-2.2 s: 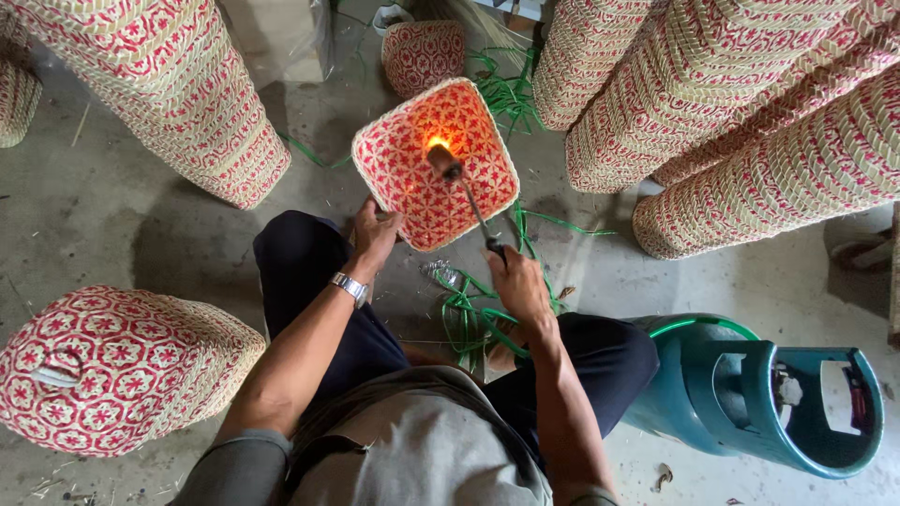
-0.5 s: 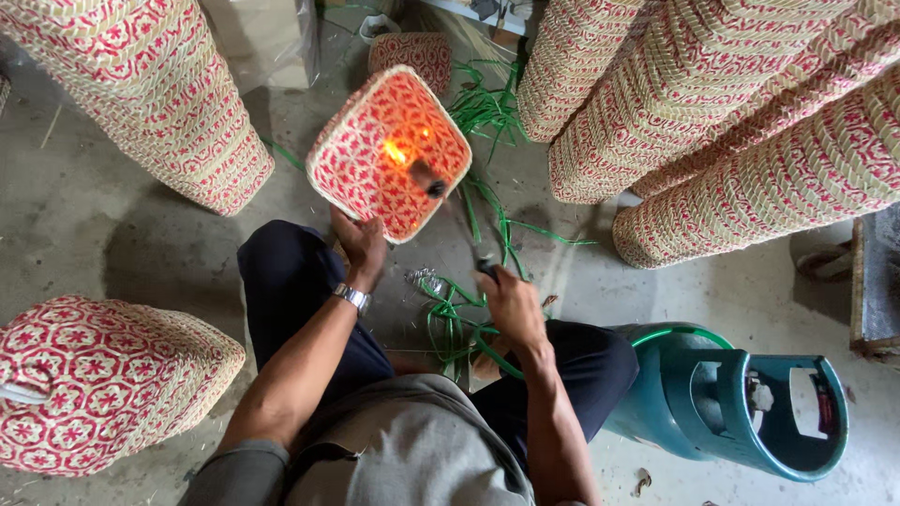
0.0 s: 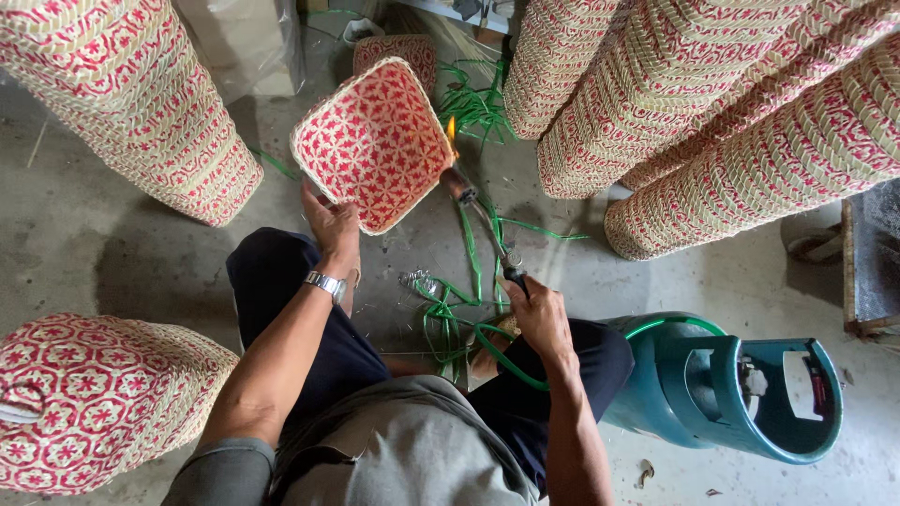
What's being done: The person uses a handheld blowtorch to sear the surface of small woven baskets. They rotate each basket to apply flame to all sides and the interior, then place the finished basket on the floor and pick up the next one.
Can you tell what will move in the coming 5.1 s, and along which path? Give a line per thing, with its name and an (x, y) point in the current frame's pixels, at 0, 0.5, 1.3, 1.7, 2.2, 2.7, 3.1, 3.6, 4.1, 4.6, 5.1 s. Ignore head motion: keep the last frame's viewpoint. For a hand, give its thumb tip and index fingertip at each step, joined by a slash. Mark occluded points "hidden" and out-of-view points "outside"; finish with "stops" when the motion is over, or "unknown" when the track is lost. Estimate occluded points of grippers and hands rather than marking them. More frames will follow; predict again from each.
handheld gas blowtorch: (488, 232) (497, 221) (486, 225) (445, 215) (493, 221) (519, 238) (509, 232) (511, 233) (485, 251) (472, 236) (508, 216)
red patterned woven basket with loop: (373, 146) (389, 163) (426, 187) (437, 187) (414, 169) (387, 164) (372, 142) (372, 142) (386, 164) (389, 174) (365, 172)
left hand: (350, 205)/(303, 175) (343, 192)/(329, 170) (370, 198)/(365, 185) (378, 193)/(376, 187) (355, 183)/(352, 183) (332, 131)/(333, 133) (337, 89)/(363, 71) (351, 103)/(366, 88) (373, 148)/(370, 115) (367, 167)/(376, 152) (343, 150)/(340, 155)
right hand: (506, 282)/(513, 283) (515, 276)/(517, 291) (493, 269)/(498, 282) (465, 270)/(469, 272) (500, 270)/(506, 281) (532, 288)/(528, 315) (532, 288)/(521, 311) (528, 288)/(522, 316) (509, 300)/(510, 324) (504, 287)/(509, 314) (537, 260)/(538, 287)

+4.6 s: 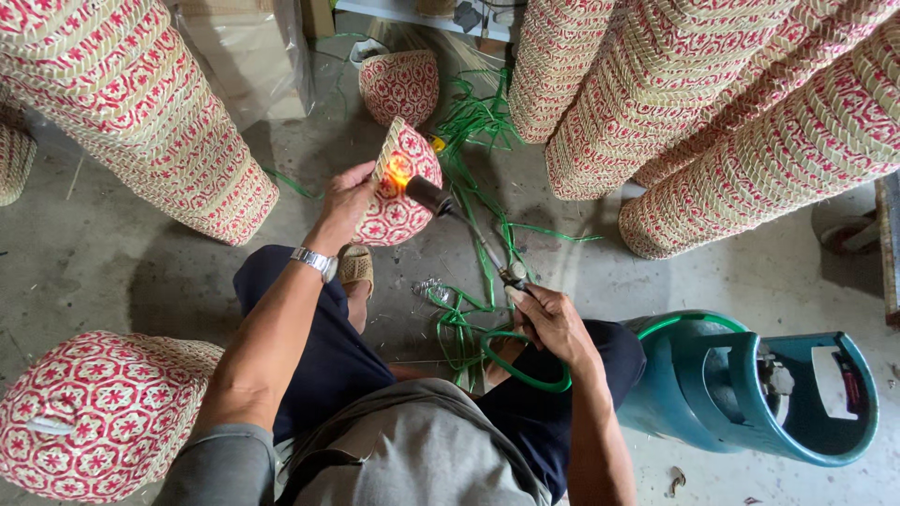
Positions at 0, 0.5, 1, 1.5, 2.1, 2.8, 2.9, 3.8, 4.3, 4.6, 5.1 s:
handheld gas blowtorch: (480, 242) (515, 221) (511, 210) (518, 193) (526, 178) (507, 211) (509, 204) (513, 201) (510, 211) (525, 182) (523, 193)
red patterned woven basket with loop: (398, 186) (373, 185) (345, 178) (322, 159) (329, 157) (308, 101) (313, 97) (339, 104) (347, 119) (360, 147) (365, 156)
left hand: (376, 180)/(384, 165) (350, 166)/(348, 171) (293, 150)/(299, 153) (224, 135)/(238, 137) (239, 139)/(266, 128) (221, 133)/(251, 107) (230, 133)/(257, 106) (253, 103)/(270, 110) (279, 102)/(288, 116) (311, 123)/(315, 132) (331, 135)/(327, 151)
right hand: (514, 291)/(521, 319) (546, 263)/(550, 290) (559, 254)/(565, 284) (564, 244)/(565, 273) (567, 224)/(566, 258) (549, 261)/(548, 286) (545, 258)/(542, 281) (545, 259)/(541, 282) (549, 257)/(551, 286) (559, 224)/(560, 257) (556, 231)/(559, 263)

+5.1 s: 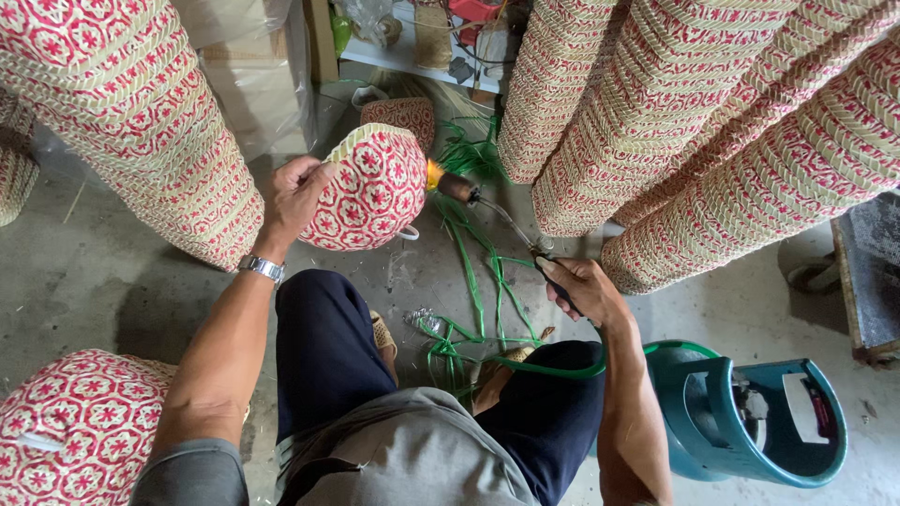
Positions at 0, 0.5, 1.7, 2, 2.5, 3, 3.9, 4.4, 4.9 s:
handheld gas blowtorch: (512, 226) (484, 231) (493, 226) (496, 224) (521, 208) (513, 223) (536, 206) (475, 219) (502, 235)
red patterned woven basket with loop: (364, 188) (378, 182) (346, 155) (347, 149) (331, 164) (340, 157) (365, 182) (371, 167) (337, 157)
left hand: (333, 168)/(328, 183) (342, 177)/(353, 179) (288, 151)/(299, 147) (279, 145)/(294, 144) (242, 155)/(255, 153) (263, 164)/(274, 155) (307, 160)/(318, 162) (322, 156)/(330, 149) (263, 168)/(276, 156)
right hand: (543, 262)/(546, 292) (526, 270)/(532, 293) (532, 274)/(538, 301) (542, 269)/(546, 298) (563, 252)/(564, 282) (558, 270)/(555, 294) (571, 235)/(573, 262) (525, 251)/(528, 267) (539, 261)/(547, 287)

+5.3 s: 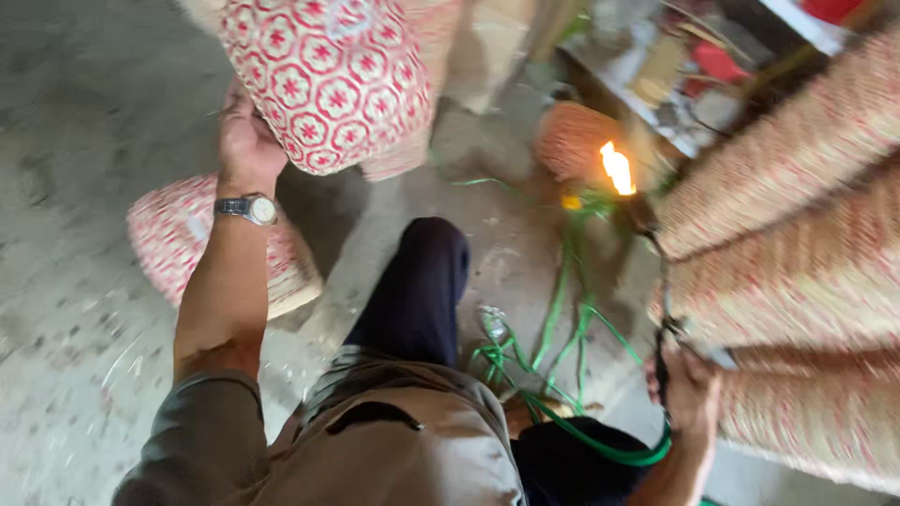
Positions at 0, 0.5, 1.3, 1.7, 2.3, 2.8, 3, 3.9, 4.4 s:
handheld gas blowtorch: (664, 288) (645, 247) (641, 258) (634, 265) (626, 270) (626, 268) (624, 270) (625, 294) (643, 334)
red patterned woven basket with loop: (328, 77) (161, 157) (207, 218) (211, 204) (221, 216) (225, 220) (225, 221) (176, 226) (157, 208)
left hand: (244, 82)/(257, 64) (132, 218)/(132, 207) (166, 211)/(84, 201) (157, 179)/(133, 162) (216, 209)/(167, 175) (215, 206)/(145, 181) (224, 210)/(136, 182) (270, 246)/(241, 188) (247, 221)/(222, 168)
right hand: (670, 345)/(654, 364) (652, 301)/(641, 306) (647, 311)/(637, 324) (641, 317)/(627, 336) (631, 320)/(618, 344) (630, 319)/(616, 344) (630, 319)/(614, 344) (617, 347)/(594, 367) (604, 375)/(582, 387)

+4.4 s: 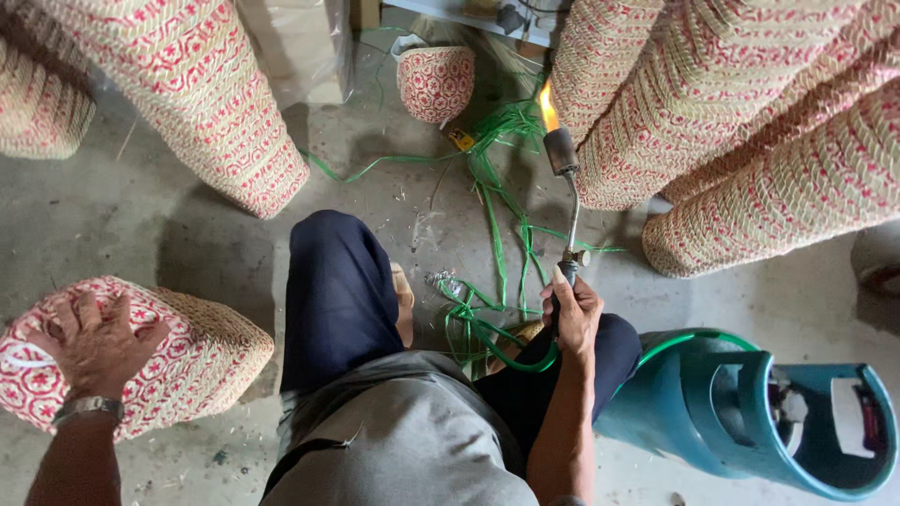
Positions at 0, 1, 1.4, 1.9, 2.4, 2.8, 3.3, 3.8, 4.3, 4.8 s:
handheld gas blowtorch: (574, 219) (582, 188) (602, 248) (603, 247) (580, 203) (533, 216) (531, 230) (567, 254) (570, 228) (515, 222)
red patterned woven basket with loop: (91, 351) (131, 368) stops
red patterned woven basket with loop: (435, 83) (435, 83) (438, 79) (435, 107) (485, 190) (488, 230) (484, 253) (502, 224) (409, 126) (382, 96)
small red patterned woven basket: hidden hidden hidden hidden hidden (458, 192) (435, 241) (493, 294) (493, 274) (493, 274)
left hand: (177, 317)/(123, 282) (420, 146)/(410, 106) (423, 113)/(412, 64) (425, 145)/(410, 117) (461, 230)/(459, 238) (476, 272)/(480, 269) (482, 277)/(483, 285) (464, 260)/(462, 267) (358, 143)/(362, 169) (316, 107)/(318, 144)
right hand: (561, 272)/(549, 292) (572, 244)/(568, 263) (588, 291)/(587, 302) (587, 294)/(590, 303) (557, 256)/(561, 266) (505, 270)/(530, 277) (495, 284)/(526, 295) (527, 289)/(552, 300) (564, 283)/(559, 308) (541, 291)/(541, 302)

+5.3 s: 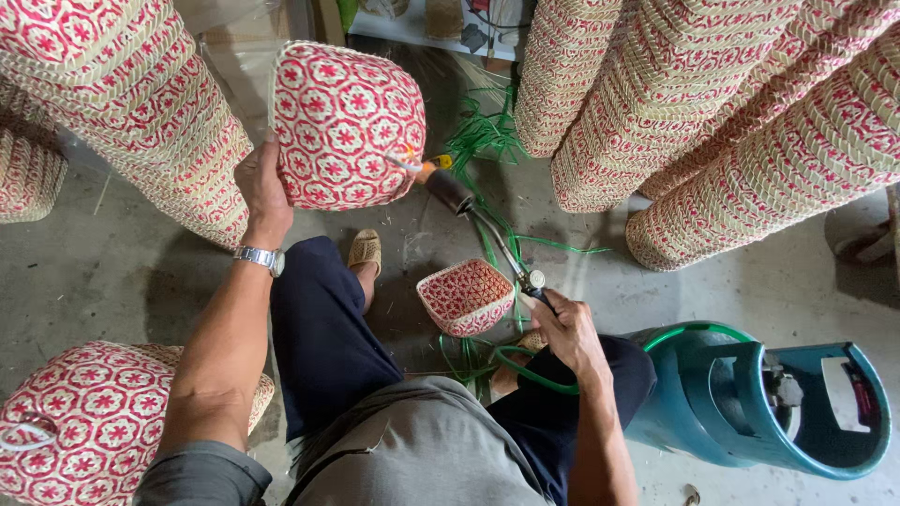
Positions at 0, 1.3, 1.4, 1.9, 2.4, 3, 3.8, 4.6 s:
handheld gas blowtorch: (495, 239) (523, 218) (525, 214) (515, 216) (509, 227) (504, 212) (505, 224) (514, 194)
red patterned woven basket with loop: (347, 126) (343, 147) (343, 149) (339, 161) (338, 173) (344, 184) (351, 152) (325, 111)
left hand: (269, 139)/(286, 155) (253, 121)/(257, 149) (258, 121)/(256, 152) (277, 124)/(265, 151) (293, 135)/(275, 154) (319, 151)/(290, 164) (302, 133)/(297, 162) (339, 168)/(322, 170)
right hand: (533, 305)/(534, 309) (556, 270)/(556, 293) (557, 266)/(558, 289) (554, 262)/(564, 291) (554, 269)/(559, 296) (547, 255)/(556, 281) (542, 269)/(544, 288) (553, 249)/(558, 262)

